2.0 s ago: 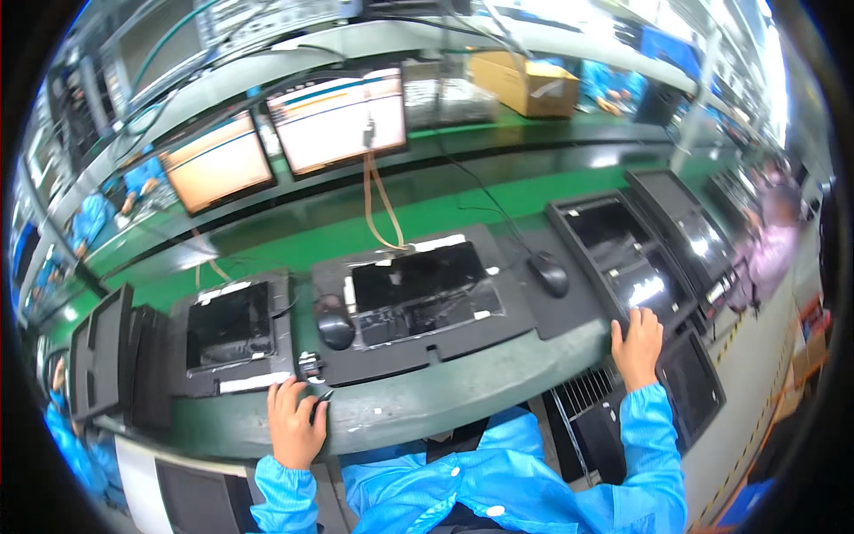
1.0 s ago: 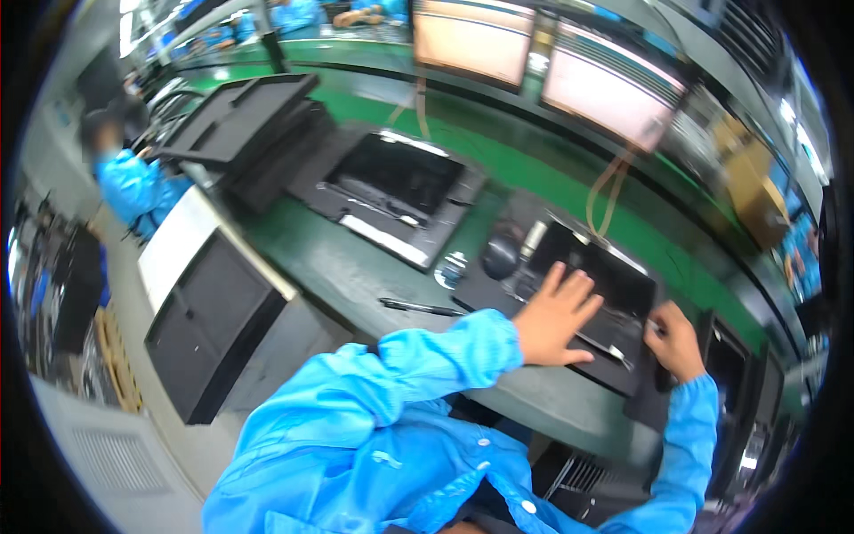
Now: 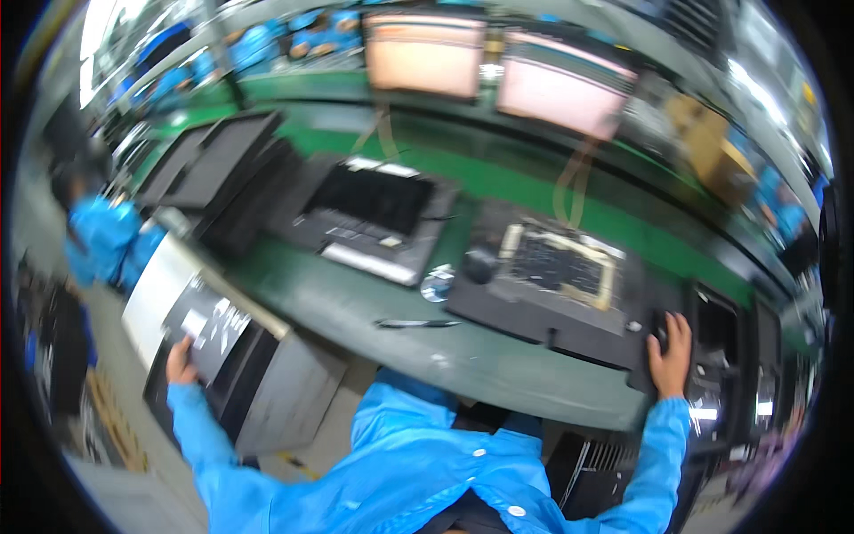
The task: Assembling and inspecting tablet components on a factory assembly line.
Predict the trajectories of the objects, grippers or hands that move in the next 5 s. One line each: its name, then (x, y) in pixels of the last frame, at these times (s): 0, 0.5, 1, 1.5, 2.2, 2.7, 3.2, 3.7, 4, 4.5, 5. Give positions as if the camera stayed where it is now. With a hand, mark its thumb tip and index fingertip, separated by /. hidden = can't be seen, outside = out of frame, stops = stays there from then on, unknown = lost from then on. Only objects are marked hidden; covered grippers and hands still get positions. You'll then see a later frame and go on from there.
black tablet in plastic film: (717, 330) (717, 330) (717, 330) (713, 331) (587, 344) (464, 272) (460, 280) (530, 267) (574, 281) stops
black cable with white plug: (634, 326) (634, 326) (634, 326) (634, 326) (605, 325) (575, 323) (551, 323) (608, 289) (633, 301) stops
left hand: (193, 362)/(192, 342) (202, 339)/(184, 333) (449, 373)/(463, 365) (484, 372)/(488, 368) (556, 326)/(566, 316) (425, 318)/(440, 301) (428, 322)/(438, 301) (522, 313)/(529, 294) (528, 327)/(539, 356) (520, 322)/(516, 256) (523, 317)/(522, 266)
right hand: (658, 344)/(672, 319) (653, 347)/(667, 324) (674, 335)/(698, 318) (733, 353)/(726, 363) (661, 330)/(644, 327) (577, 340)/(578, 316) (556, 340)/(560, 325) (600, 309)/(595, 299) (635, 314)/(621, 306) (597, 349)/(621, 321) (597, 345)/(616, 322)

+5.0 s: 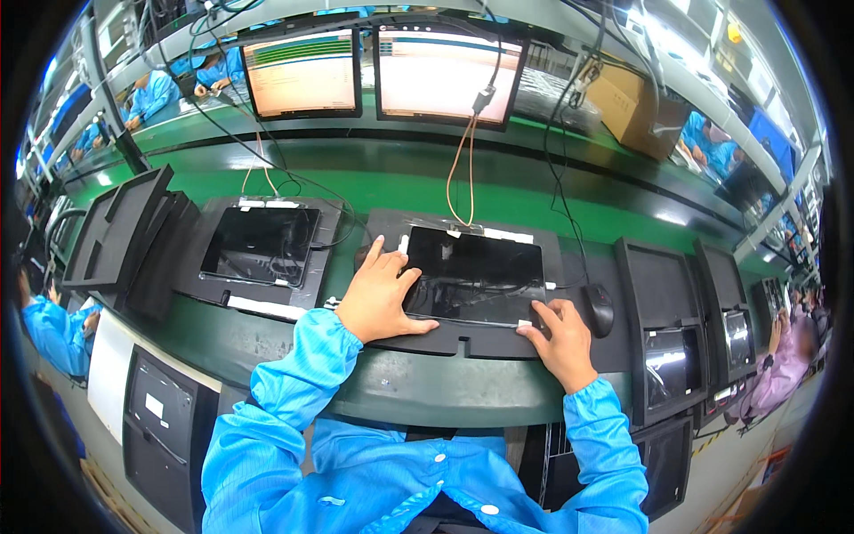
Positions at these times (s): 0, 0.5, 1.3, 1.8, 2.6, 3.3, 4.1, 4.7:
black tablet in plastic film: (260, 244) (260, 244) (232, 259) (126, 470) hidden hidden (158, 475) (158, 475)
black tablet in plastic film: (673, 366) (673, 366) (673, 366) (680, 364) (691, 361) (675, 364) (241, 232) (219, 307)
black cable with small plug: (319, 247) (319, 247) (304, 250) hidden hidden hidden hidden (343, 212)
left hand: (432, 327)/(419, 276) (293, 291)/(266, 242) (230, 289)/(235, 263) (108, 479)/(107, 471) (209, 401)/(204, 385) (403, 368)/(406, 365) (319, 336)/(358, 289) (225, 346)/(226, 326)
right hand: (522, 337)/(538, 310) (374, 274)/(375, 251) (310, 265)/(320, 245) (356, 259)/(373, 242) (642, 344)/(653, 345) (671, 316)/(672, 328) (347, 150)/(368, 193) (359, 255)/(355, 246)

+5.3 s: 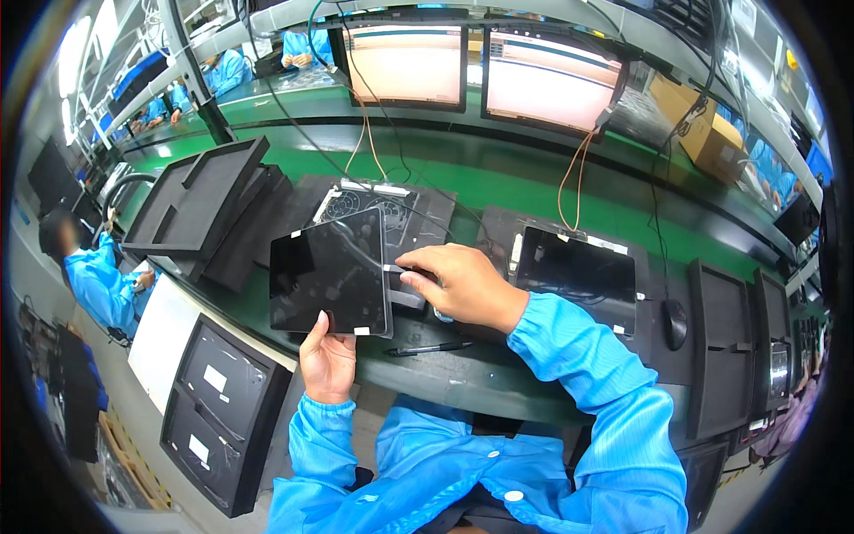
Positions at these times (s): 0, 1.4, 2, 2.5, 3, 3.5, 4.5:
black tablet in plastic film: (330, 275) (367, 229) stops
black pen: (428, 348) (428, 348) (294, 380) (250, 393) (223, 463) (218, 444) (396, 436)
left hand: (320, 317)/(324, 300) (288, 313)/(305, 318) (216, 463)/(196, 459) (212, 463)/(198, 458) (206, 470)/(199, 456) (205, 467)/(197, 454) (253, 448)/(234, 435)
right hand: (408, 284)/(403, 267) (408, 290)/(418, 264) (281, 396)/(276, 382) (241, 400)/(240, 395) (217, 471)/(211, 465) (212, 455)/(205, 446) (399, 458)/(382, 441)

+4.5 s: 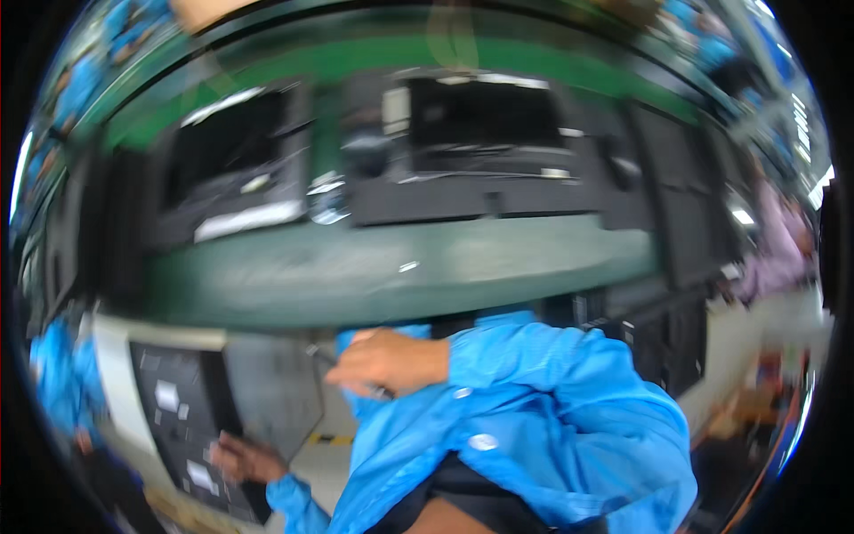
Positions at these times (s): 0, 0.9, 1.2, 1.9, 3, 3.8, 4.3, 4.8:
black tablet in plastic film: (173, 392) (110, 362) (92, 370) (92, 370) (92, 370) hidden hidden hidden
black tablet in plastic film: (198, 470) (132, 430) (108, 429) (108, 429) (108, 429) hidden hidden hidden
black pen: (350, 372) (696, 245) (485, 347) (348, 191) (355, 190) (356, 193) (352, 257) (360, 246)
black two-slot foam tray: (191, 430) (127, 395) (110, 399) (110, 399) (110, 399) hidden hidden hidden
black two-slot foam tray: (674, 194) (682, 136) (267, 190) (202, 406) stops
left hand: (243, 440)/(219, 440) (159, 393)/(133, 379) (233, 432)/(198, 445) (266, 451)/(242, 446) (250, 408)/(210, 388) (249, 402)/(213, 388) (247, 401)/(218, 388) (261, 390)/(228, 372)
right hand: (364, 396)/(336, 386) (684, 233)/(697, 226) (483, 331)/(469, 318) (344, 224)/(329, 192) (357, 213)/(338, 193) (355, 214)/(339, 191) (369, 271)/(342, 257) (398, 284)/(386, 262)

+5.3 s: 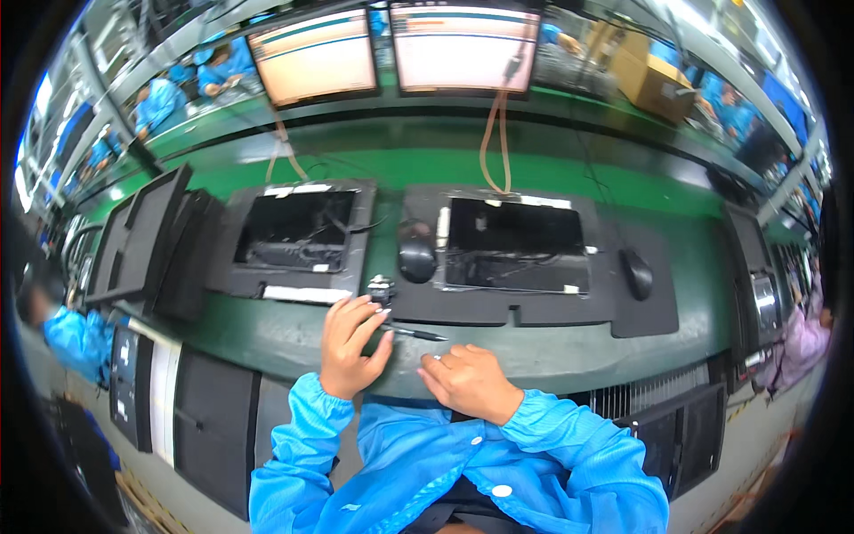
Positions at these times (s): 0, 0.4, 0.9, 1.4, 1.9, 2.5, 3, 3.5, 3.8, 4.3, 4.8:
black tablet in plastic film: (515, 246) (515, 246) (515, 246) (515, 246) (526, 249) (206, 399) (201, 407) (212, 390) (216, 386) (225, 394) (225, 394)
black cable with white plug: (592, 250) (592, 250) (592, 250) (587, 250) (611, 247) (587, 272) stops
black computer mouse: (636, 272) (636, 272) (636, 272) hidden hidden (637, 271) (620, 263) (634, 272) stops
left hand: (389, 339)/(386, 321) (357, 332)/(362, 314) (365, 336)/(369, 321) (525, 302)/(517, 260) (518, 283)/(533, 254) (191, 417)/(194, 409) (195, 415)/(203, 413) (213, 399)/(198, 407) (214, 384)/(201, 384) (307, 355)/(302, 342) (397, 351)/(397, 336)
right hand: (431, 374)/(432, 362) (554, 354)/(557, 340) (629, 330)/(635, 321) (588, 265)/(587, 248) (610, 259)/(614, 249) (649, 261)/(654, 244) (639, 271)/(651, 246) (624, 284)/(638, 258) (623, 281)/(633, 257) (624, 281)/(631, 258) (673, 273)/(686, 256)

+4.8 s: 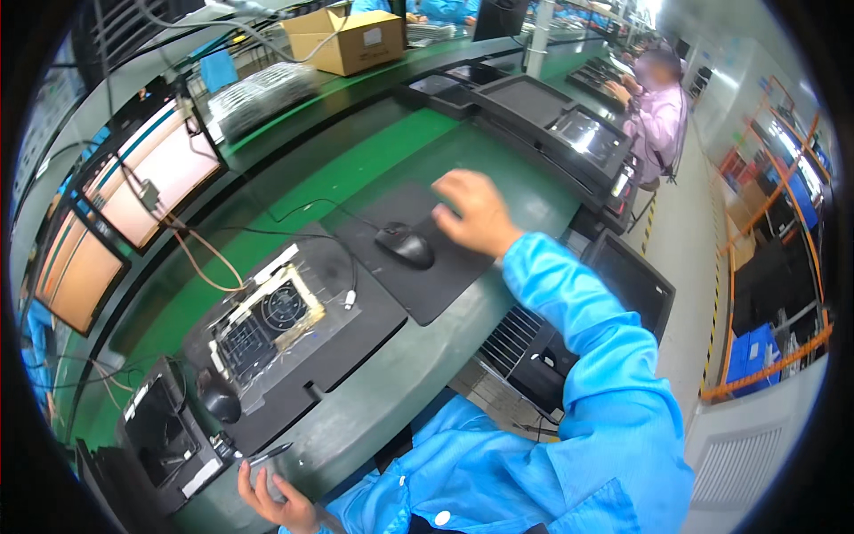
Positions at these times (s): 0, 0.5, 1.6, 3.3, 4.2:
black tablet in plastic film: (587, 136) (586, 145) (564, 158) (349, 473) (351, 471)
black two-slot foam tray: (554, 123) (542, 128) (522, 163) stops
black cable with white plug: (350, 299) (350, 299) (350, 299) (303, 414) (315, 405)
left hand: (275, 482)/(263, 474) (276, 479)/(265, 468) (278, 489)/(271, 479) (346, 488)/(346, 477) (346, 480)/(353, 473)
right hand: (447, 213)/(447, 187) (555, 178)/(566, 170) (557, 104)/(558, 106) (291, 417)/(294, 416) (302, 412)/(307, 412)

